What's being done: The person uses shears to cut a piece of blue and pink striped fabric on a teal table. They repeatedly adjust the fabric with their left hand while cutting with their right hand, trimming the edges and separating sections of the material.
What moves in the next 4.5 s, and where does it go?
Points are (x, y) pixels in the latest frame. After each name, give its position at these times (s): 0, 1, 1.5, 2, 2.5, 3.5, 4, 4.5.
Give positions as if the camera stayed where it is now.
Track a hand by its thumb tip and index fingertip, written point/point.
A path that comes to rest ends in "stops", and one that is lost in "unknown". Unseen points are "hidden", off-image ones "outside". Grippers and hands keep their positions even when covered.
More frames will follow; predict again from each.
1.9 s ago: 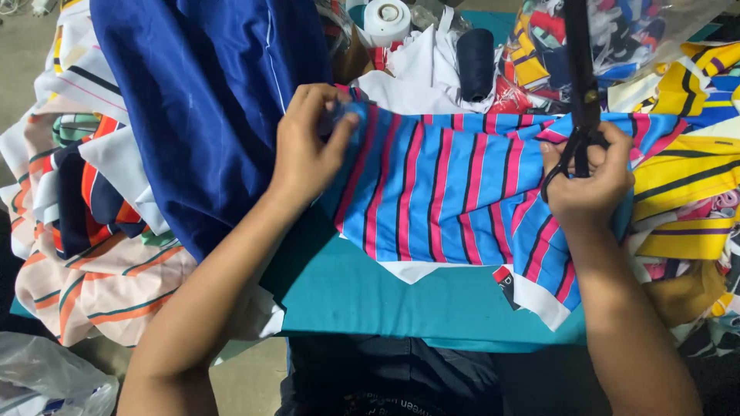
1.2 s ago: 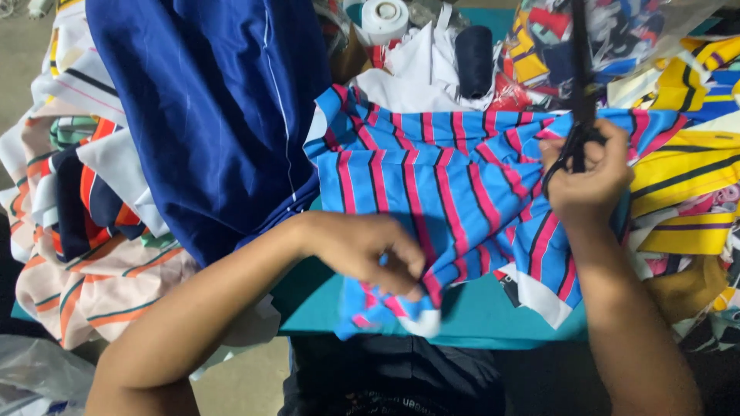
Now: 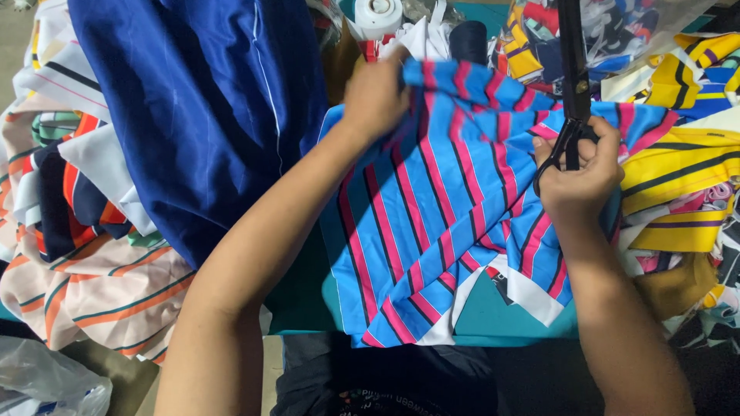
black tailor's shears: (576, 98) (614, 93) (650, 102) (589, 140) (698, 139) (526, 212) (598, 130) (598, 135)
blue and pink striped fabric: (468, 196) (471, 174) (498, 199) (484, 190) (490, 182) (488, 161) (478, 153) (485, 146)
left hand: (402, 85)/(408, 58) (524, 208)/(523, 198) (555, 170)/(570, 149) (389, 111)/(386, 103) (428, 121)/(410, 96) (403, 158)/(408, 126) (418, 208)/(418, 172) (390, 193)/(352, 162)
right hand: (533, 141)/(580, 119) (563, 140)/(617, 110) (587, 161)/(649, 127) (566, 191)/(611, 170) (632, 190)/(703, 170) (537, 247)/(564, 223) (556, 191)/(619, 161) (554, 184)/(605, 166)

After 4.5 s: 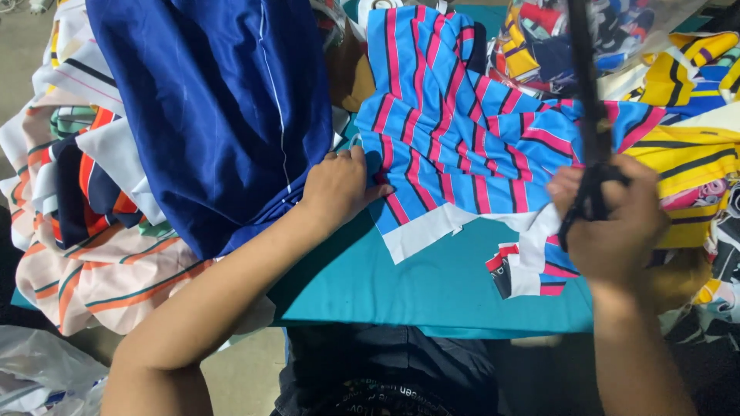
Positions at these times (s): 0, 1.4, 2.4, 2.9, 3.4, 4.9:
black tailor's shears: (594, 133) (501, 135) (514, 140) (496, 135) (508, 135) (488, 191)
left hand: (393, 191)/(356, 161) (393, 173)/(411, 142) (401, 177)/(418, 163) (395, 179)/(411, 158) (401, 187)/(416, 170) (435, 215)/(440, 179)
right hand: (552, 181)/(601, 163) (487, 184)/(518, 157) (495, 185)/(529, 157) (483, 177)/(513, 154) (491, 182)/(524, 155) (475, 243)/(504, 213)

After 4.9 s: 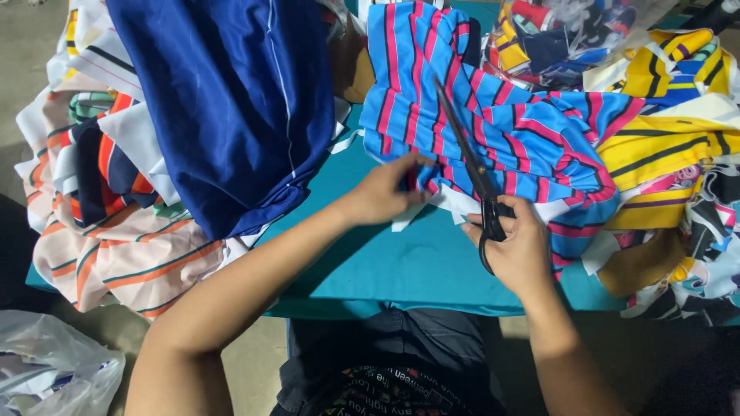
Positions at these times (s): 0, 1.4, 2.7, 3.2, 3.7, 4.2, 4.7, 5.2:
black tailor's shears: (480, 179) (423, 192) (530, 145) (542, 133) (515, 162) (540, 140) (494, 172) (506, 175)
blue and pink striped fabric: (491, 133) (470, 134) (481, 129) (474, 125) (480, 133) (483, 127) (488, 137) (491, 139)
white fabric piece: (237, 251) (245, 218) (266, 208) stops
left hand: (430, 200)/(436, 167) (261, 230)/(265, 197) (404, 177)/(390, 187) (390, 154)/(385, 160) (400, 160)/(423, 158) (393, 159)/(416, 155) (399, 190)/(419, 189) (411, 164)/(435, 160)
right hand: (467, 227)/(495, 199) (446, 234)/(446, 197) (507, 202)/(534, 155) (509, 186)/(546, 132) (506, 211)/(534, 183) (503, 182)/(540, 156) (491, 210)/(514, 184) (497, 214)/(524, 190)

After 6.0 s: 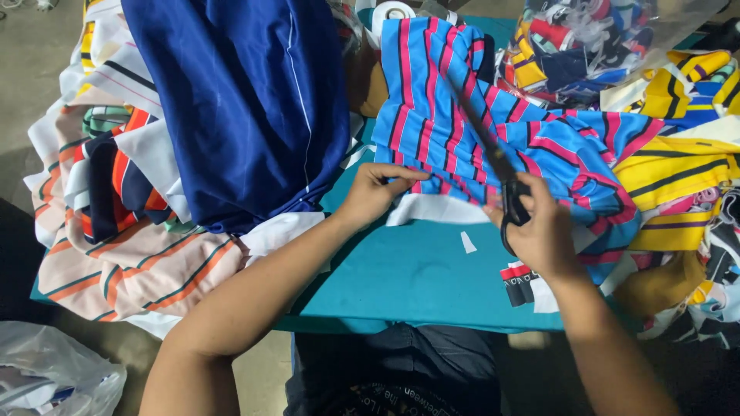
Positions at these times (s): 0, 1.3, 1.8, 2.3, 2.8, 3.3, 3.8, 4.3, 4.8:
black tailor's shears: (499, 162) (501, 144) (545, 148) (498, 146) (501, 144) (549, 142) (504, 215) (467, 248) (455, 270)
left hand: (412, 178)/(431, 170) (433, 197)/(454, 195) (428, 174)/(441, 147) (420, 167)/(444, 145) (436, 186)/(445, 179) (431, 173)/(449, 166) (425, 173)/(441, 156) (416, 172)/(436, 163) (427, 177)/(433, 145)
right hand: (486, 206)/(511, 171) (489, 189)/(516, 159) (504, 183)/(547, 159) (490, 191)/(517, 160) (492, 192)/(519, 160) (524, 190)/(525, 160) (538, 279)/(481, 229) (520, 315)/(452, 261) (518, 343)/(459, 292)

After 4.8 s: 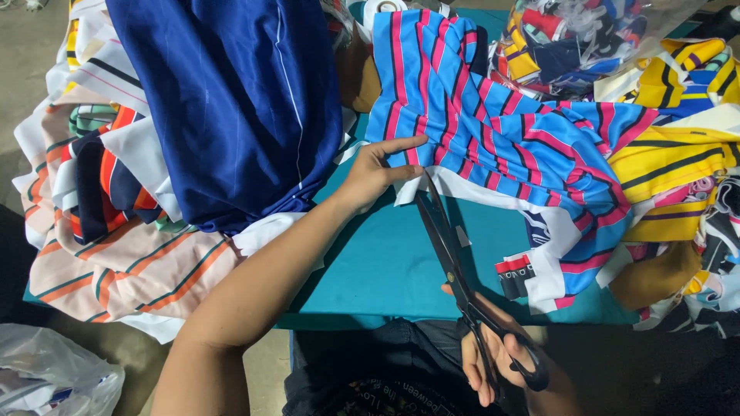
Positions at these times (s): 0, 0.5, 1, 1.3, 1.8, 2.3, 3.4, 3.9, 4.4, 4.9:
black tailor's shears: (450, 263) (437, 258) (435, 250) stops
left hand: (421, 171)/(426, 138) (422, 181)/(429, 140) (421, 191)/(432, 141) (424, 195)/(434, 142) (423, 187)/(435, 141) (425, 190)/(435, 145) (429, 205)/(441, 140) (421, 171)/(429, 142) (427, 194)/(434, 135) (428, 187)/(433, 137)
right hand: (511, 336)/(454, 285) (467, 330)/(430, 279) (448, 323)/(427, 270) (438, 322)/(426, 272) (424, 323)/(426, 270) (433, 320)/(427, 271) (421, 321)/(427, 271) (421, 321)/(425, 272) (431, 320)/(429, 271) (422, 317)/(426, 271)

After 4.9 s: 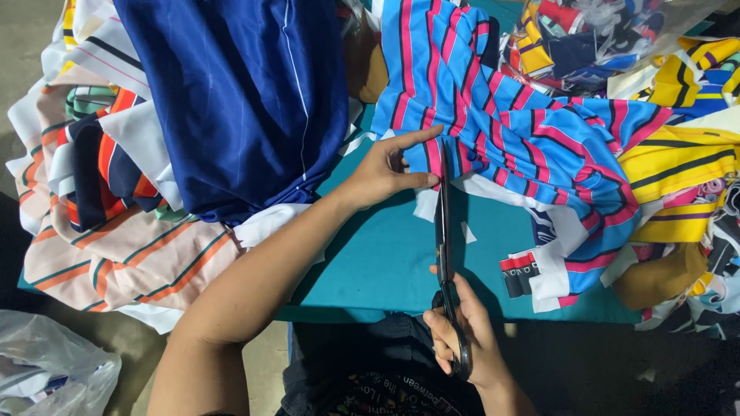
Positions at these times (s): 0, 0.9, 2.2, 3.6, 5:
left hand: (436, 181)/(443, 130) (438, 197)/(450, 131) (434, 174)/(442, 134) (433, 170)/(443, 127) (437, 200)/(449, 128)

